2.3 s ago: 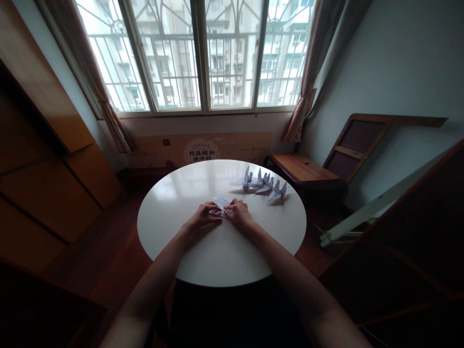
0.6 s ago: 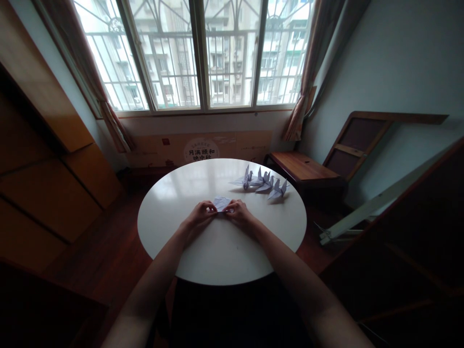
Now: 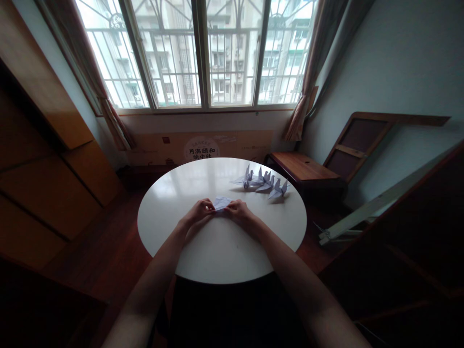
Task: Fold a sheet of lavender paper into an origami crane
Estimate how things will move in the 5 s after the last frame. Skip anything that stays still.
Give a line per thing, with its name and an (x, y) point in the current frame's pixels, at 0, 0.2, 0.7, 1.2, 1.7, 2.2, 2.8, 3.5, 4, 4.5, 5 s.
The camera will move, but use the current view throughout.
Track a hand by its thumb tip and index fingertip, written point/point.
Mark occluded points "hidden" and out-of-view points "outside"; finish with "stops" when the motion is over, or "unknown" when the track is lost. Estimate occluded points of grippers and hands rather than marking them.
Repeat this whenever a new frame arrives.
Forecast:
left hand: (217, 212)/(215, 213) (215, 212)/(213, 212) (211, 209)/(209, 209) (216, 210)/(221, 206) (219, 214)/(225, 210) (219, 213)/(223, 211) (218, 213)/(222, 209) (218, 213)/(221, 210) stops

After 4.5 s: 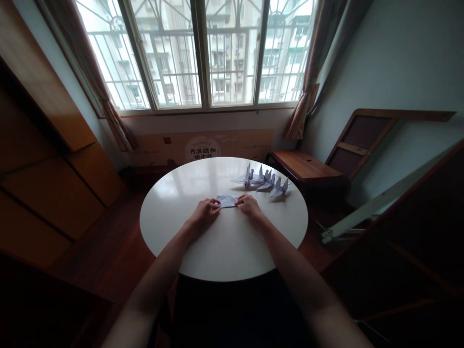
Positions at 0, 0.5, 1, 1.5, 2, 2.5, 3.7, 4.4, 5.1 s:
partly folded lavender paper: (228, 201) (227, 202) (228, 202) (228, 202) (227, 204) (225, 203) (227, 209) (225, 211) (224, 216)
right hand: (239, 204)/(235, 205) (231, 205)/(237, 202) (237, 203)/(239, 202) (239, 201)/(239, 201) (240, 199)/(233, 198) (229, 207)/(225, 206) (230, 207)/(227, 203) (226, 211)/(224, 211) (224, 215)/(223, 214)

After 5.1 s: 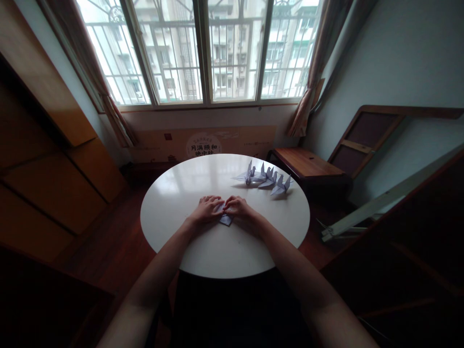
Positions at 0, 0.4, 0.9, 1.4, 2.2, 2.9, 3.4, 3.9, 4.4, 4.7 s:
right hand: (225, 212)/(224, 211) (225, 210)/(223, 207) (228, 205)/(226, 204) (229, 205)/(226, 202) (227, 206)/(226, 201) (228, 207)/(229, 206) (226, 207)/(227, 205) (225, 208)/(227, 203) (226, 209)/(226, 197) (227, 209)/(227, 198)

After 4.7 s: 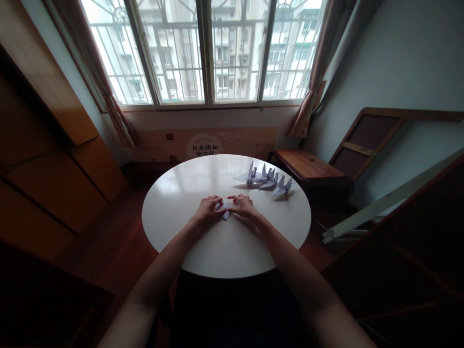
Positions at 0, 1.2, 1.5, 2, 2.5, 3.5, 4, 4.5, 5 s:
right hand: (228, 209)/(228, 199) (230, 206)/(229, 203) (230, 206)/(229, 203) (228, 208)/(222, 206) (224, 214)/(221, 213) (228, 209)/(226, 204) (228, 207)/(228, 200) (233, 204)/(230, 195) (230, 207)/(230, 201)

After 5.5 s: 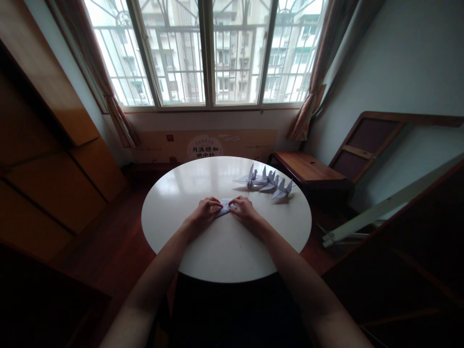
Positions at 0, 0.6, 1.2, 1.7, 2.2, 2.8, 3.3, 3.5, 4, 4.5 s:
left hand: (221, 209)/(223, 207) (215, 205)/(222, 197) (220, 208)/(225, 207) (221, 210)/(225, 207) (224, 218)/(226, 211) (221, 209)/(222, 210) (220, 206)/(223, 202) (218, 206)/(222, 206) (221, 208)/(223, 211) (217, 208)/(225, 208)

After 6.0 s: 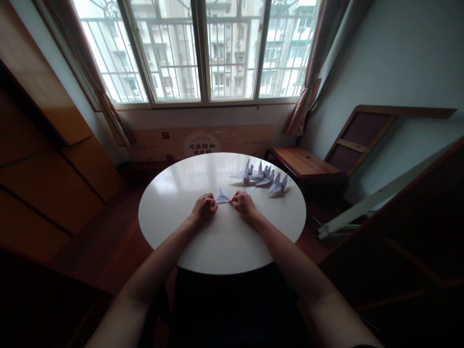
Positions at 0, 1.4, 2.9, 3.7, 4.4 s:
left hand: (215, 205)/(215, 209) (220, 205)/(220, 190) (220, 205)/(221, 202) stops
right hand: (231, 201)/(229, 203) (230, 203)/(226, 194) (226, 202)/(224, 203) stops

